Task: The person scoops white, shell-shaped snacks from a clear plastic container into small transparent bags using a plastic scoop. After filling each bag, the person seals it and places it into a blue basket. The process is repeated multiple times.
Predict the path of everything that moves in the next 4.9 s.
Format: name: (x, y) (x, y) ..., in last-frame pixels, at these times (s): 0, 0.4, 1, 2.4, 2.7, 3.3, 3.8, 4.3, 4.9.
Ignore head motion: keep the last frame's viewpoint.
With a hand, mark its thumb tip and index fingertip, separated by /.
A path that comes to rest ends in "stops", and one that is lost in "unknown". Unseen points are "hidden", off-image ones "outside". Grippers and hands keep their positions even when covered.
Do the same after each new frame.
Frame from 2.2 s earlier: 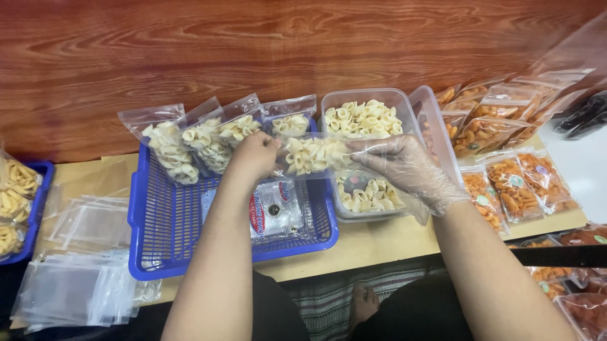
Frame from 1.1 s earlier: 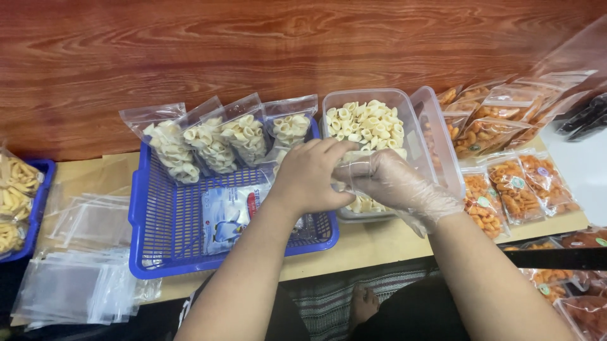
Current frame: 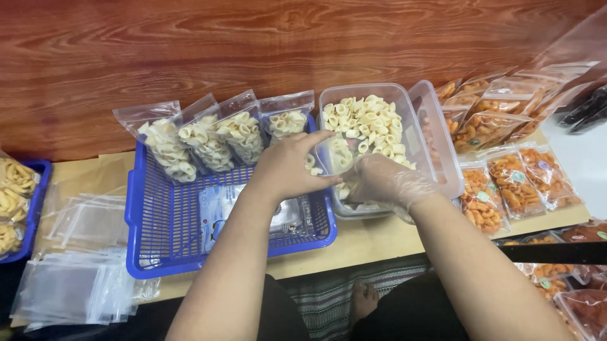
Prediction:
right hand: (350, 206)/(341, 190) (353, 181)/(347, 162) (355, 183)/(350, 169) (351, 145)/(356, 137) (344, 156)/(346, 142) (350, 165)/(335, 142) (365, 183)/(361, 162) (366, 194)/(349, 177) (360, 193)/(349, 182)

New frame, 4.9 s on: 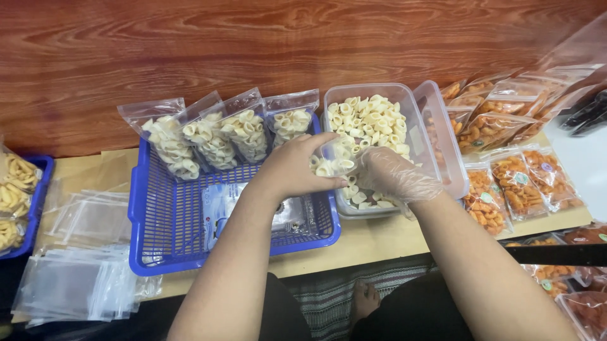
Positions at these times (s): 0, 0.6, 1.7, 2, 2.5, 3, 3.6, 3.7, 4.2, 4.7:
clear zip bag of white shell snacks: (329, 161) (329, 161) (333, 157) (332, 155) (314, 164) (320, 155) stops
left hand: (345, 185)/(337, 136) (345, 186)/(337, 138) (351, 186)/(346, 129) (348, 181)/(342, 129) (351, 187)/(361, 144) (342, 176)/(331, 129) (343, 174)/(331, 129) stops
right hand: (364, 192)/(354, 182) (363, 185)/(359, 174) (360, 165)/(348, 145) (376, 167)/(349, 152) (330, 179)/(326, 167) (375, 160)/(375, 145) (362, 169)/(357, 157) (368, 166)/(363, 156) (353, 179)/(349, 173) (348, 194)/(339, 182)

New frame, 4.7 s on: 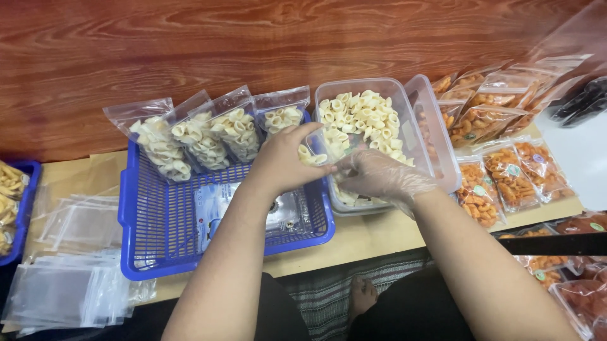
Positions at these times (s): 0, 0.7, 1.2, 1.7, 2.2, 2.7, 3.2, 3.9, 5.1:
clear zip bag of white shell snacks: (313, 151) (314, 150) (327, 156) (326, 156) (325, 153) (319, 153) (319, 154) (326, 157) (313, 148)
left hand: (336, 169)/(322, 125) (337, 170)/(321, 124) (346, 183)/(335, 134) (347, 181)/(335, 131) (341, 178)/(332, 127) (336, 177)/(326, 127) (334, 179)/(326, 129) (346, 186)/(336, 133) (330, 167)/(315, 123)
right hand: (340, 190)/(332, 179) (346, 199)/(336, 187) (347, 156)/(348, 133) (353, 160)/(333, 131) (354, 150)/(346, 127) (356, 195)/(345, 182) (358, 188)/(356, 171) (346, 156)/(340, 138) (345, 187)/(338, 182)

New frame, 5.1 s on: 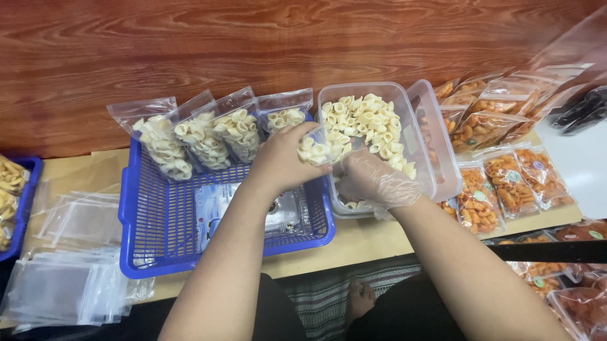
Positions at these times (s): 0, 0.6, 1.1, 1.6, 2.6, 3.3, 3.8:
clear zip bag of white shell snacks: (316, 150) (315, 150) (317, 150) (331, 149) (328, 156) (323, 149) (322, 151)
left hand: (332, 169)/(318, 125) (331, 170)/(317, 125) (334, 170)/(319, 125) (350, 172)/(330, 128) (348, 184)/(340, 131) (340, 169)/(326, 125) (341, 170)/(327, 126)
right hand: (346, 190)/(339, 184) (342, 167)/(342, 160) (345, 174)/(339, 163) (351, 134)/(354, 114) (347, 164)/(341, 147) (372, 148)/(370, 130) (361, 165)/(355, 155)

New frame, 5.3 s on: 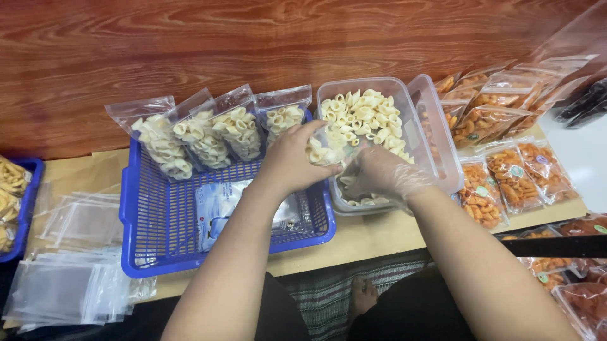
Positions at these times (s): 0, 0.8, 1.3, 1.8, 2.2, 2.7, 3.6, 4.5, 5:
clear zip bag of white shell snacks: (322, 149) (330, 150) (325, 154) (294, 161) (289, 159) (312, 156) (300, 162) (302, 168) (287, 169)
left hand: (339, 170)/(324, 123) (347, 174)/(333, 121) (348, 176)/(344, 125) (350, 181)/(349, 138) (359, 178)/(356, 140) (304, 114)/(285, 98) (260, 141)/(258, 147) (341, 207)/(337, 129) (347, 195)/(348, 145)
right hand: (354, 199)/(345, 180) (360, 154)/(339, 122) (351, 166)/(341, 148) (333, 172)/(332, 155) (332, 167)/(336, 155) (336, 175)/(332, 147) (333, 173)/(322, 156) (330, 173)/(315, 158) (331, 177)/(325, 162)

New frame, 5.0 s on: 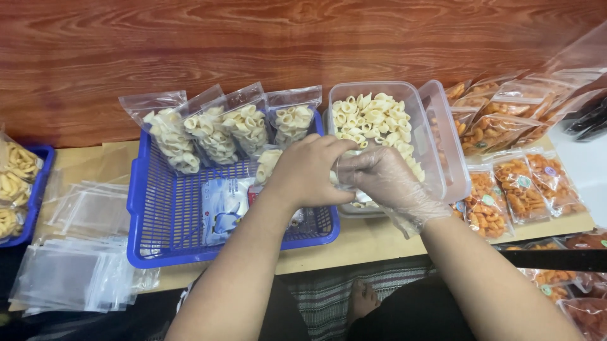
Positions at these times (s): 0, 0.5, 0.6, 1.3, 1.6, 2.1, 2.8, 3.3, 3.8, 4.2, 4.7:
clear zip bag of white shell snacks: (296, 169) (301, 169) (303, 168) (297, 172) (303, 167) (300, 165) (311, 185) (314, 170) (320, 165) (315, 177) (319, 169)
left hand: (355, 197)/(358, 148) (359, 193)/(357, 143) (356, 190)/(354, 139) (365, 196)/(363, 137) (368, 192)/(348, 115) (346, 174)/(346, 103) (344, 152)/(342, 138) (335, 127)/(334, 121) (333, 125)/(330, 125) (337, 133)/(339, 131) (331, 129)/(332, 130)
right hand: (339, 178)/(334, 163) (339, 176)/(335, 163) (341, 176)/(332, 162) (340, 185)/(332, 176) (352, 167)/(338, 154) (341, 181)/(330, 166) (347, 162)/(334, 162) (346, 164)/(345, 143) (345, 163)/(349, 141) (339, 173)/(343, 137) (345, 165)/(348, 147)

